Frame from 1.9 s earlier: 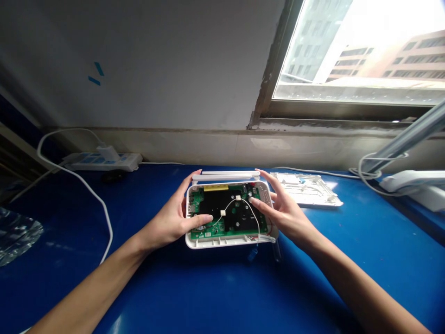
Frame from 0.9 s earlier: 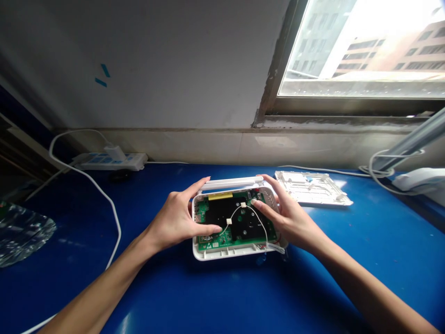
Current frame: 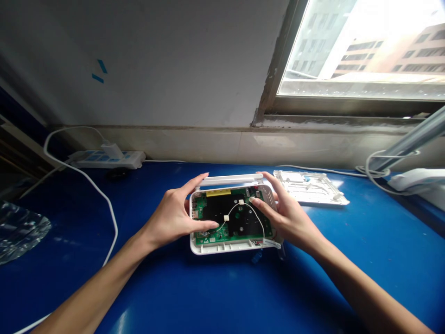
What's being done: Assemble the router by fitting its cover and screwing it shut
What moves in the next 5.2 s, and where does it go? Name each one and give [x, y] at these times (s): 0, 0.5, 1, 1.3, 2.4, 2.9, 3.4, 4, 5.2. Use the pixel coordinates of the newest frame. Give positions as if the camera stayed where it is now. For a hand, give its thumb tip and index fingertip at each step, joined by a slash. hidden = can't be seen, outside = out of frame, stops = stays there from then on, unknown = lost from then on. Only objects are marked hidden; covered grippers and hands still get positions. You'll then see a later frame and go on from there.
white router body with circuit board: [234, 217] [236, 208] [231, 210] [232, 211] [223, 209] [223, 209] [222, 208] [224, 207] [226, 207]
clear-handled screwdriver: [281, 250] [281, 250] [281, 250] [281, 250] [284, 234] [291, 193] [279, 193] [288, 194] [285, 185]
blue fiber connector: [257, 257] [257, 248] [255, 249] [255, 252] [248, 251] [247, 251] [247, 250] [251, 243] [250, 246]
left hand: [218, 225]/[208, 173] [211, 234]/[203, 166] [212, 233]/[210, 172] [212, 233]/[215, 175] [203, 227]/[211, 178] [203, 228]/[211, 178] [204, 228]/[210, 179] [206, 228]/[210, 181] [208, 225]/[210, 181]
right hand: [253, 197]/[257, 173] [256, 192]/[263, 170] [257, 213]/[258, 170] [254, 205]/[257, 172] [273, 227]/[269, 222] [284, 200]/[272, 194] [268, 198]/[262, 199] [270, 197]/[263, 199] unknown

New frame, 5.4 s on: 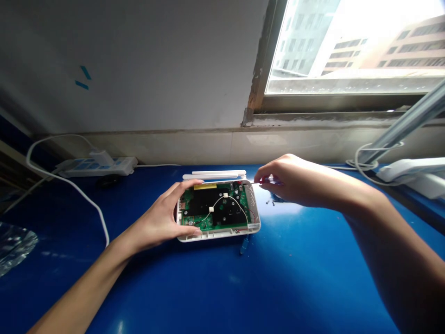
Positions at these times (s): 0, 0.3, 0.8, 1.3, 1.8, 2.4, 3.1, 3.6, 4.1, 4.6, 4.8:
white router body with circuit board: [218, 209] [218, 208] [217, 207] [219, 205] [219, 203] [223, 208] [223, 209] [213, 211] [219, 219] stops
clear-handled screwdriver: [268, 182] [263, 182] [267, 185] [275, 190] [259, 188] [262, 193] [262, 193] [271, 185] [271, 199] [269, 218] [269, 217]
blue fiber connector: [244, 246] [243, 246] [244, 243] [244, 242] [242, 240] [247, 245] [247, 250] [237, 248] [240, 260] stops
right hand: [261, 186]/[259, 190] [257, 186]/[253, 189] [256, 188]/[250, 190] [262, 190]/[255, 188] [241, 195]/[240, 180] [241, 192]/[245, 188] [240, 193]/[242, 188] [259, 176]/[254, 182] [265, 200]/[261, 192] [260, 201]/[260, 201] [259, 201]/[259, 201]

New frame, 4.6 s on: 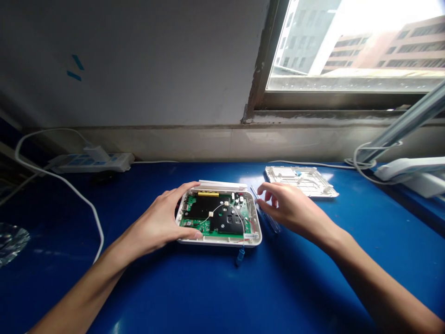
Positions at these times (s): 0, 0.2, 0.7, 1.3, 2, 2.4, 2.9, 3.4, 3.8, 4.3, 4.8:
white perforated router cover: [301, 181] [301, 181] [301, 181] [301, 181] [301, 181] [301, 181] [301, 181] [293, 175] [267, 163] [205, 195] [182, 180]
clear-handled screwdriver: [268, 215] [268, 215] [268, 214] [271, 216] [281, 188] [272, 201] [267, 216] stops
left hand: [200, 232]/[200, 184] [200, 232]/[199, 183] [194, 209]/[194, 180] [198, 207]/[195, 185] [207, 205]/[209, 189] [213, 209]/[217, 193] [213, 209]/[216, 194] [219, 220]/[225, 200] [218, 208]/[216, 183] [220, 226]/[175, 158] [166, 182]/[172, 158]
right hand: [259, 199]/[258, 199] [258, 199]/[258, 199] [256, 200]/[259, 199] [262, 206]/[260, 198] [272, 182]/[266, 178] [267, 200]/[264, 196] [275, 192]/[273, 190] [301, 184]/[294, 187] [285, 185]/[269, 184] [238, 213]/[222, 216] [247, 235]/[245, 220]

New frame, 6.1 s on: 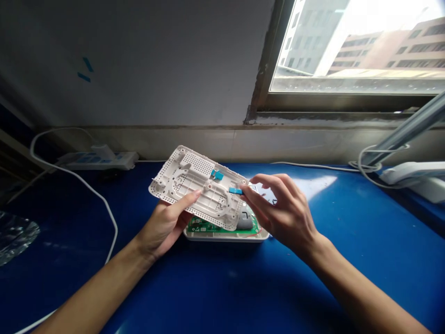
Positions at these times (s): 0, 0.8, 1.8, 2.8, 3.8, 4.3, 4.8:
white perforated router cover: [200, 187] [204, 196] [199, 195] [199, 198] [198, 221] [208, 236] [230, 202]
left hand: [203, 191]/[199, 171] [209, 198]/[206, 172] [207, 199]/[203, 171] [208, 201]/[211, 178] [192, 203]/[192, 208] [201, 211]/[199, 220] [193, 180]/[191, 169]
right hand: [249, 195]/[241, 190] [243, 194]/[237, 193] [242, 191]/[238, 192] [240, 194]/[233, 192] [241, 227]/[243, 202] [254, 257]/[230, 199] [254, 240]/[255, 197]

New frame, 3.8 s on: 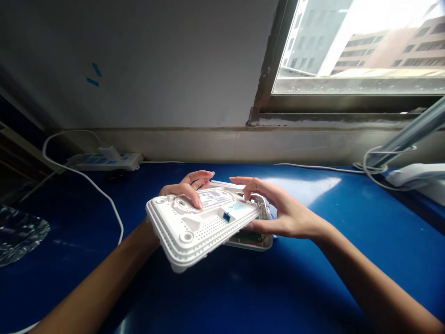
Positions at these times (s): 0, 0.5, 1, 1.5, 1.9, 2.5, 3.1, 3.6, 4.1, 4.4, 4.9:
white router body with circuit board: [247, 237] [247, 237] [247, 237] [222, 229] [224, 229] [226, 223] [225, 208] [230, 197] [233, 198] [226, 189] [229, 190]
white perforated router cover: [203, 221] [213, 235] [233, 202] [223, 212] [225, 213] [226, 214] [223, 209] [228, 206] [233, 205] [227, 192] [228, 193]
left hand: [197, 203]/[196, 208] [205, 211]/[203, 220] [196, 181]/[194, 170] [203, 193]/[201, 184] [205, 198]/[202, 187] [205, 197]/[203, 190] [204, 196]/[210, 189] [208, 204]/[213, 181] [209, 204]/[214, 184] [199, 188]/[206, 176] [214, 216]/[209, 174]
right hand: [244, 227]/[246, 203] [257, 257]/[233, 200] [257, 240]/[258, 198] [244, 249]/[243, 202] [245, 248]/[243, 202] [250, 255]/[238, 201] [251, 236]/[235, 196] [264, 191]/[256, 167] [260, 194]/[254, 180] [259, 195]/[248, 182] [257, 198]/[248, 183]

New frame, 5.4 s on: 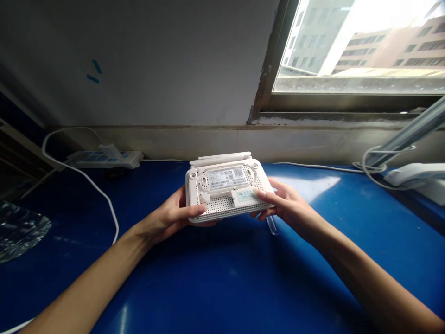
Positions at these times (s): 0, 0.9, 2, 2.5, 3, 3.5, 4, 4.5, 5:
white router body with circuit board: [229, 189] [218, 195] [212, 205] [228, 213] stops
white perforated router cover: [229, 190] [218, 192] [212, 199] [228, 206] stops
clear-handled screwdriver: [272, 224] [272, 224] [269, 213] [278, 209] [264, 197] [265, 192] [267, 193] [262, 195] [267, 193]
screwdriver shaft with red collar: hidden hidden [262, 196] [264, 187] [244, 196] [228, 187] [185, 179] [209, 197] [227, 203]
left hand: [208, 207]/[208, 174] [198, 183]/[206, 182] [198, 184]/[201, 183] [205, 192]/[199, 191] [212, 193]/[212, 186] [209, 185]/[211, 185] [188, 164]/[187, 165] [217, 188]/[212, 181] [223, 209]/[231, 198]
right hand: [255, 191]/[246, 185] [252, 191]/[243, 181] [264, 208]/[266, 205] [266, 199]/[266, 193] [257, 199]/[253, 195] [260, 196]/[261, 193] [258, 195]/[260, 193] [255, 195]/[258, 196] [259, 195]/[255, 190]

